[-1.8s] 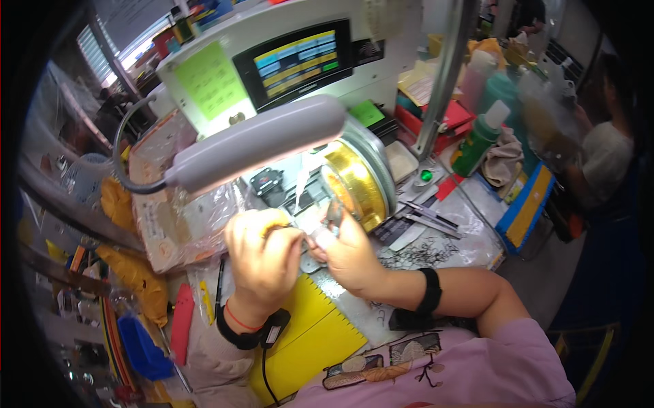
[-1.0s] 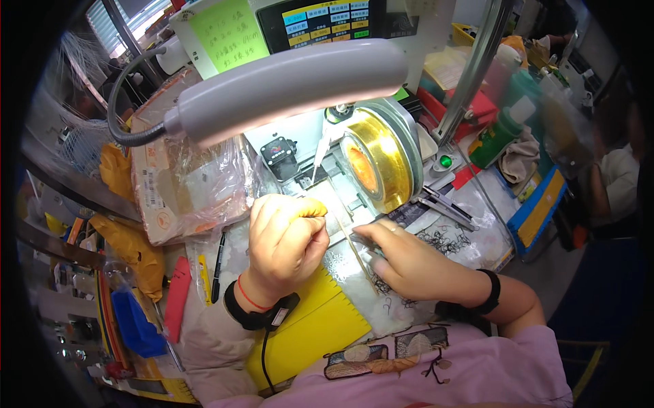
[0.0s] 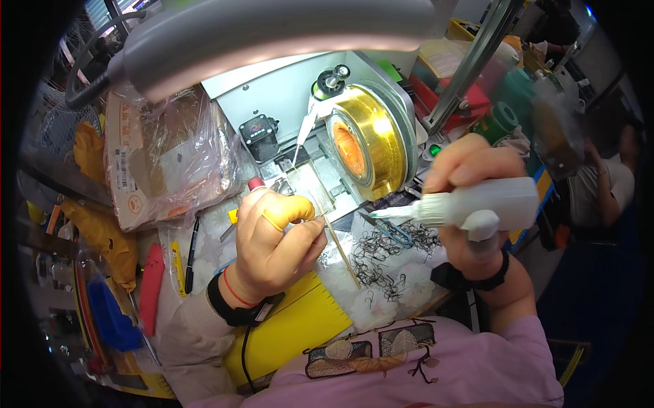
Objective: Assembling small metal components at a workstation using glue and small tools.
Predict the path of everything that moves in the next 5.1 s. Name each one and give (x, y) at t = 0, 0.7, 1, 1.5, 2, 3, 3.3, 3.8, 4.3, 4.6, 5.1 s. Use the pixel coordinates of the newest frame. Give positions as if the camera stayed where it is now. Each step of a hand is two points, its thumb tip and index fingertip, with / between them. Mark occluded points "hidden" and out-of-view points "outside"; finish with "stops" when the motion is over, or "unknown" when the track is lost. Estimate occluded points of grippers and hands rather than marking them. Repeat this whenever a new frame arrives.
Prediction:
translucent white glue bottle: (475, 206) (414, 206) (540, 122) (519, 109) stops
metal utility knife: (438, 203) (438, 203) (438, 203) (438, 203) (441, 201) (399, 247) (404, 251) (416, 233) (432, 239) stops
left hand: (313, 224)/(316, 226) (314, 229)/(320, 229) (309, 226)/(315, 214) (315, 230)/(318, 221) (328, 246)/(326, 239) (327, 228)/(326, 224) (328, 228)/(327, 225) (306, 197)/(304, 195) (330, 144)/(331, 141) (368, 164)/(363, 152) (383, 188)/(378, 183)
right hand: (485, 256)/(461, 170) (407, 228)/(392, 186) (569, 115)/(546, 101) (516, 112)/(537, 100) (460, 217)/(458, 207) (368, 249)/(359, 214) (372, 253)/(361, 219) (432, 210)/(414, 207) (351, 141)/(342, 119) (442, 136)/(451, 127) (538, 28)/outside

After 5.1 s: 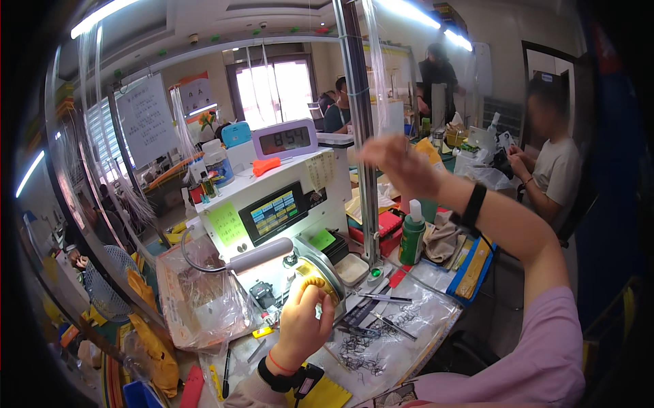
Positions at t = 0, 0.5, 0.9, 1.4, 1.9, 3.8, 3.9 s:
left hand: (327, 300)/(323, 298) (348, 323)/(350, 317) (345, 318)/(348, 315) (360, 330)/(357, 337) (395, 339)/(393, 345) (418, 337)/(431, 314) (406, 338)/(420, 316)
right hand: (381, 164)/(358, 157) (350, 12)/(355, 17) (371, 44)/(370, 41) (536, 232)/(535, 229) (414, 339)/(412, 331) (483, 278)/(487, 274) (483, 280)/(486, 275)

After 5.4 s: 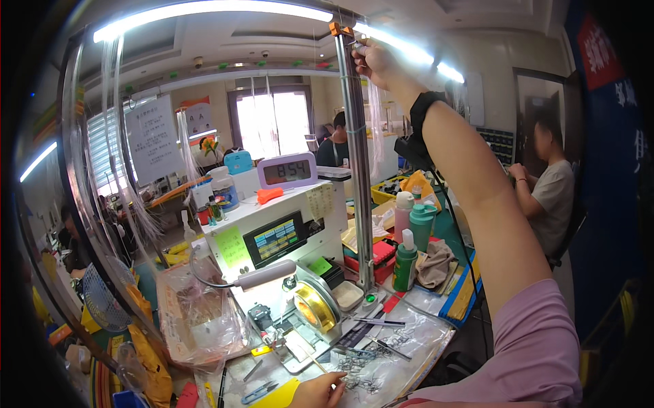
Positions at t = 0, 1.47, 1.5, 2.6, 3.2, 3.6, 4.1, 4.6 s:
small metal fishhook: hidden hidden hidden (375, 382) (344, 366) (280, 331) hidden hidden
small sliding pull ring: (357, 46) (369, 265) (369, 263) (369, 262) hidden hidden hidden hidden
left hand: (342, 385)/(341, 375) (332, 391)/(335, 380) (331, 391)/(334, 379) (367, 391)/(370, 379) (344, 373)/(341, 365) (284, 333)/(275, 326) (241, 338)/(245, 332) (245, 351)/(250, 332)
right hand: (357, 47)/(351, 45) (373, 270)/(369, 268) (372, 270)/(368, 268) (396, 383)/(383, 380) (356, 369)/(351, 360) (297, 366)/(295, 359) (285, 328)/(284, 330) (284, 327)/(286, 328)

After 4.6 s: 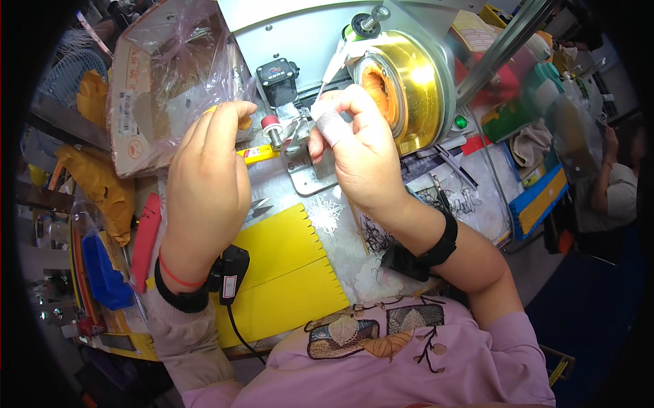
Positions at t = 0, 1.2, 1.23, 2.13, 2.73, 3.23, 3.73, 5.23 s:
small sliding pull ring: hidden hidden hidden hidden (480, 99) (493, 76) hidden hidden
left hand: (226, 152)/(246, 111) (252, 144)/(273, 96) (252, 143)/(274, 96) (251, 181)/(238, 166) (358, 200)/(345, 124) (385, 76)/(342, 27) (241, 160)/(254, 139) (312, 112)/(323, 117)
right hand: (318, 112)/(321, 114) (311, 118)/(310, 117) (311, 118)/(311, 116) (309, 113)/(319, 114) (476, 102)/(470, 91) (395, 73)/(375, 55) (414, 90)/(398, 80) (310, 123)/(308, 127)

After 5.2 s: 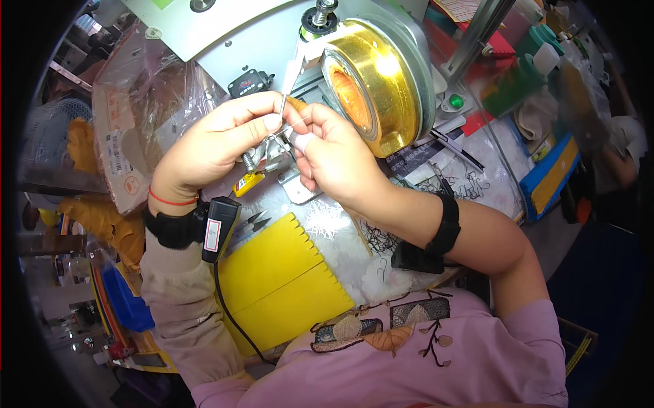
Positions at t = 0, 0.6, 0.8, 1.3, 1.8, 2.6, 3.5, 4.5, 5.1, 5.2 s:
thin wooden stick: (354, 219) (354, 219) (350, 200) (364, 202) (324, 213) stops
left hand: (282, 124)/(298, 125) (228, 110)/(247, 122) (226, 105)/(246, 115) (230, 93)/(247, 103) (243, 142)/(256, 144) (283, 206)/(294, 202) (220, 156)/(220, 157) (216, 170)/(210, 166) (221, 166)/(214, 158) (230, 161)/(223, 147)
right hand: (290, 131)/(288, 135) (356, 214)/(353, 206) (359, 225)/(361, 211) (368, 231)/(350, 208) (365, 325)/(338, 314) (354, 340)/(347, 333) (339, 332)/(341, 322) (411, 305)/(403, 295) (410, 197)/(409, 174) (408, 199)/(404, 176)

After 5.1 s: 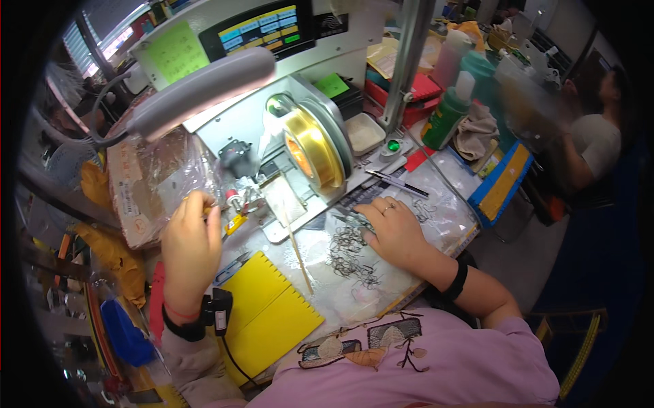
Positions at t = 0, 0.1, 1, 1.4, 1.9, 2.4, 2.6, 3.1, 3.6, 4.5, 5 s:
blue-handled thread snips: (353, 217) (351, 218) (369, 241) (377, 239) (376, 230) (336, 278) (315, 253) (277, 206) (273, 203) (285, 169) (304, 196)
left hand: (216, 212)/(210, 206) (222, 208)/(217, 197) (238, 199)/(238, 192) (237, 197)/(236, 194) (221, 204)/(224, 204) (245, 191)/(237, 171) (245, 202)/(247, 176) (251, 200)/(249, 195) (249, 208)/(247, 202) (244, 189)/(230, 170) (268, 219)/(270, 211)
right hand: (369, 231)/(364, 212) (368, 234)/(360, 215) (374, 247)/(361, 237) (379, 237)/(374, 232) (402, 222)/(385, 222) (341, 274)/(323, 278) (293, 263)/(290, 281) (279, 195)/(266, 221) (277, 194)/(271, 219) (267, 181)/(266, 179) (287, 212)/(289, 208)

